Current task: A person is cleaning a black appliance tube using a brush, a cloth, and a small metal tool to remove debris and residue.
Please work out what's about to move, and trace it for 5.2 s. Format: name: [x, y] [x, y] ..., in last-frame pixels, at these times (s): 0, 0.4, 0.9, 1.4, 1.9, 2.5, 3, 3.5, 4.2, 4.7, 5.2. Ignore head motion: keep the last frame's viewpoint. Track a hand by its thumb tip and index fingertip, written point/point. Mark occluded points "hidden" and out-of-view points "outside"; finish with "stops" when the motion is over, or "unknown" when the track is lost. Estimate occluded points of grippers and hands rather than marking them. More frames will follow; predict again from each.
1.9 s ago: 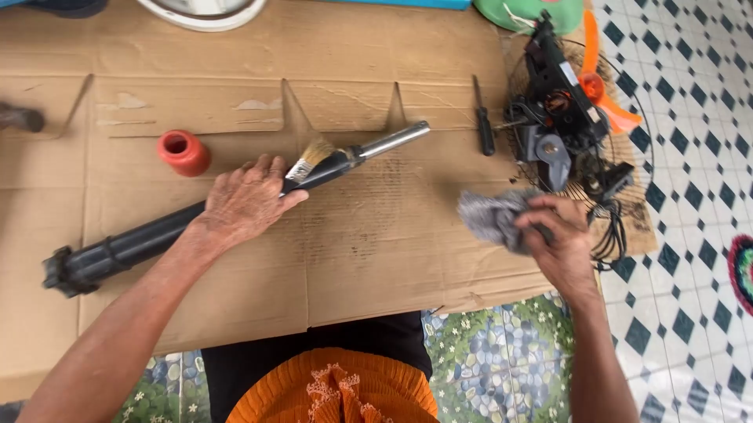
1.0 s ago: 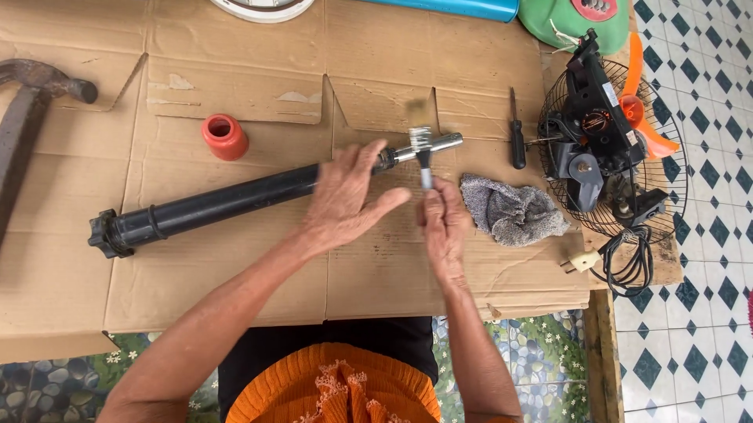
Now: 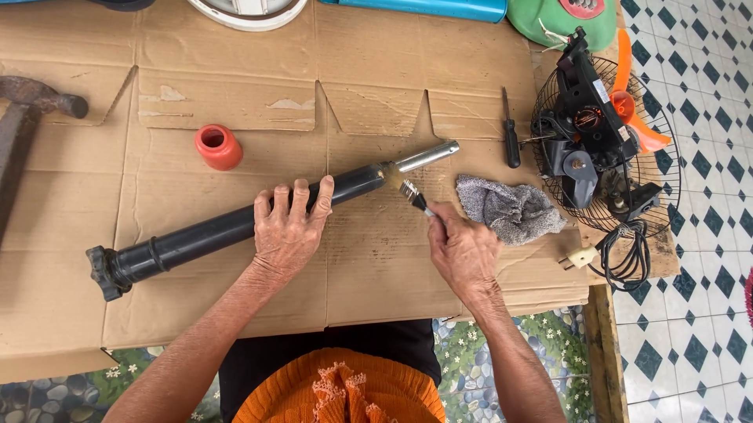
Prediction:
black tube with metal end: [277, 214] [276, 214] [278, 215] [279, 215] [281, 215] [280, 213] [280, 209] [280, 206] [283, 204] [282, 201] [271, 183]
black-handled paintbrush: [419, 202] [416, 212] [407, 194] [426, 189] [422, 180] [422, 174] [419, 185] [410, 172] [425, 179] [411, 170] [416, 177]
left hand: [324, 200]/[326, 176] [323, 200]/[329, 177] [314, 201]/[330, 180] [326, 203]/[331, 181] [329, 203]/[330, 181] [330, 203]/[330, 180] [330, 200]/[328, 172] [331, 200]/[328, 171] [331, 199]/[324, 167] [327, 198]/[321, 164] [318, 170]/[306, 136]
right hand: [435, 221]/[430, 209] [431, 235]/[426, 219] [425, 217]/[417, 203] [449, 208]/[451, 209] [449, 192]/[444, 193] [447, 185]/[449, 191] [442, 199]/[446, 201] [433, 182]/[433, 186] [451, 178]/[445, 185] [434, 179]/[427, 182] [435, 191]/[422, 188]

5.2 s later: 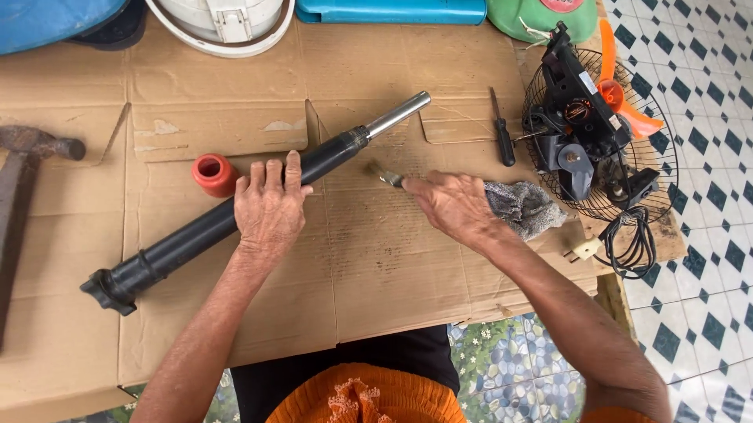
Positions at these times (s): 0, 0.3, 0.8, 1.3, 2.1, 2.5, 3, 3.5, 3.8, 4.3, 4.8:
black tube with metal end: [259, 201] [266, 193] [265, 198] [281, 193] [286, 189] [287, 191] [285, 187] [286, 190] [288, 190] [291, 186] [289, 184]
black-handled paintbrush: [401, 183] [388, 177] [410, 171] [418, 183] [423, 203] [428, 185] [419, 205] [419, 185] [424, 179] [424, 206] [428, 182]
left hand: [306, 185]/[291, 153] [308, 181]/[291, 147] [309, 189]/[295, 155] [316, 203]/[304, 157] [315, 193]/[300, 170] [317, 193]/[302, 169] [318, 190]/[298, 162] [318, 198]/[301, 170] [321, 192]/[305, 167] [324, 196]/[309, 169] [321, 185]/[307, 161]
right hand: [421, 196]/[408, 193] [411, 185]/[398, 176] [431, 180]/[420, 171] [440, 202]/[425, 189] [438, 220]/[431, 210] [444, 204]/[438, 193] [431, 220]/[427, 212] [433, 205]/[425, 193] [438, 200]/[433, 189] [443, 220]/[434, 212] [441, 198]/[436, 188]

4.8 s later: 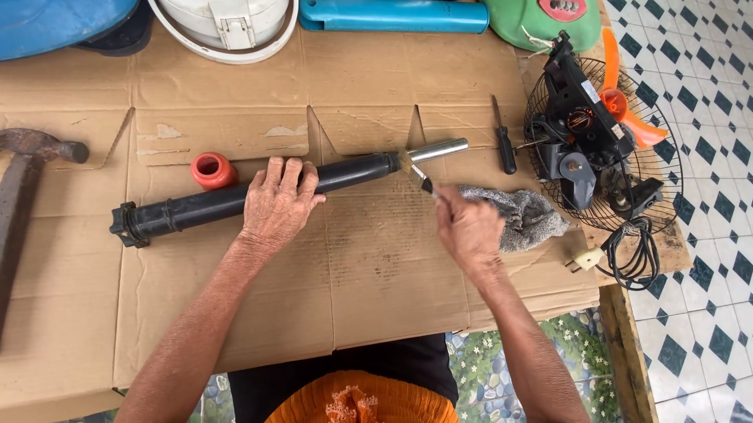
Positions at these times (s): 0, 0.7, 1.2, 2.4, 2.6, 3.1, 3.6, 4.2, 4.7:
black-handled paintbrush: [427, 186] [407, 172] [420, 196] [413, 187] [423, 176] [415, 199] [409, 186] [424, 187] [408, 194]
right hand: [440, 201]/[435, 191] [417, 191]/[413, 183] [435, 215]/[428, 204] [422, 205]/[421, 200] [437, 198]/[431, 184] [428, 216]/[424, 208] [420, 207]/[418, 202] [439, 202]/[435, 196] [426, 211]/[416, 200]

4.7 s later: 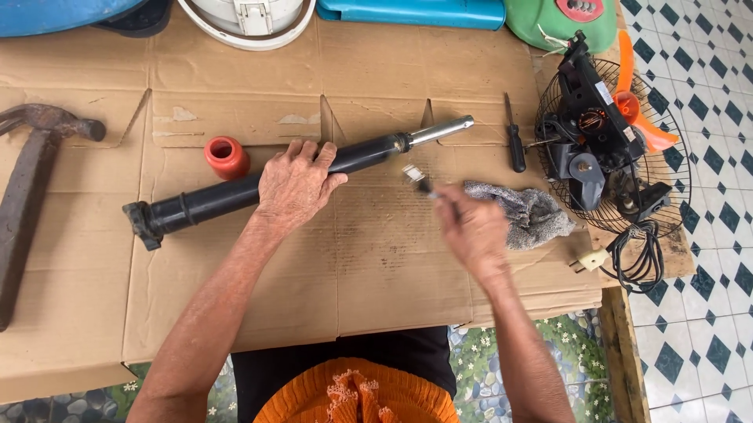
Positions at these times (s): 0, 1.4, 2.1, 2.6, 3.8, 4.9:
black tube with metal end: [300, 175] [294, 179] [308, 178] [316, 183] [328, 185] [285, 217]
black-handled paintbrush: [425, 186] [306, 147] [331, 146] [356, 155] [383, 164] [469, 196]
grey cloth: [526, 216] [515, 210] [433, 229] [417, 273] [537, 237] [537, 237]
left hand: [339, 177]/[326, 148] [326, 145]/[308, 184] [346, 150]/[322, 169] [366, 159]/[336, 173] [404, 169]/[416, 143] [282, 237]/[265, 199]
right hand: [442, 204]/[433, 192] [490, 205]/[509, 199] [420, 269]/[420, 241] [429, 308]/[418, 288] [424, 227]/[442, 203] [497, 192]/[487, 189]

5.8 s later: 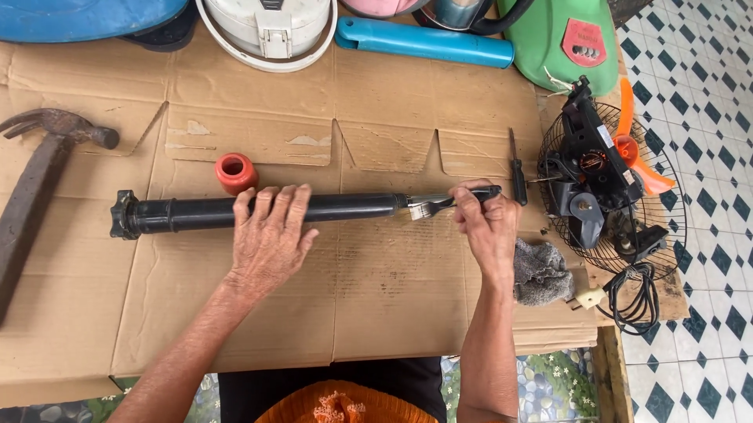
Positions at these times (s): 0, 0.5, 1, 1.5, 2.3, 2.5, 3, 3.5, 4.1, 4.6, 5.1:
black tube with metal end: [294, 208] [295, 207] [294, 208] [292, 211] [297, 216] [297, 216] [303, 217] [302, 212] [271, 203] stops
black-handled paintbrush: [445, 202] [477, 208] [454, 200] [516, 204] [456, 225] [438, 243] [454, 244] [497, 235] [476, 175] [443, 177] [433, 202]
left hand: [311, 232]/[303, 188] [328, 215]/[319, 188] [328, 217]/[321, 191] [327, 220]/[323, 192] [332, 223]/[331, 194] [334, 224]/[334, 196] [335, 227]/[336, 201] [340, 227]/[337, 196] [309, 207]/[309, 178] [319, 206]/[311, 175] [321, 214]/[314, 183]
right hand: [457, 191]/[450, 194] [501, 207]/[490, 203] [476, 197]/[468, 195] [525, 213]/[519, 206] [470, 233]/[465, 227] [433, 250]/[434, 254] [450, 251]/[450, 247] [502, 244]/[497, 236] [490, 165]/[480, 167] [454, 163]/[458, 175] [453, 201]/[443, 200]

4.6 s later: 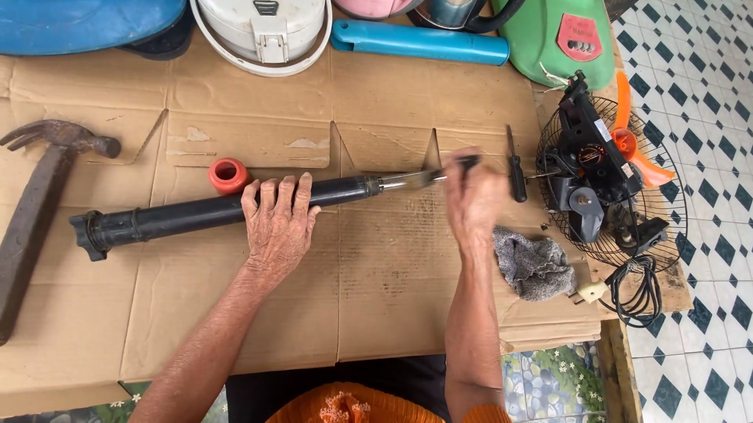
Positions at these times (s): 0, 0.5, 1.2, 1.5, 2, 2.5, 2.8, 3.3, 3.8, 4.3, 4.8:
black-handled paintbrush: [438, 173] [428, 198] [428, 216] [406, 219] [454, 208] [488, 216] [493, 211] [488, 226] [390, 234] [434, 224] [490, 217]
left hand: [315, 205]/[306, 175] [317, 213]/[308, 183] [321, 210]/[310, 184] [322, 208]/[310, 183] [317, 212]/[307, 187] [318, 213]/[309, 181] [315, 210]/[310, 183] [324, 210]/[310, 179] [323, 215]/[315, 187] [320, 211]/[313, 182] [315, 213]/[309, 188]
right hand: [448, 158]/[453, 170] [448, 197]/[439, 195] [432, 226]/[429, 223] [420, 227]/[418, 223] [458, 216]/[456, 209] [496, 224]/[494, 219] [499, 217]/[497, 210] [497, 236]/[495, 230] [391, 248]/[395, 245] [438, 232]/[432, 229] [493, 219]/[495, 214]

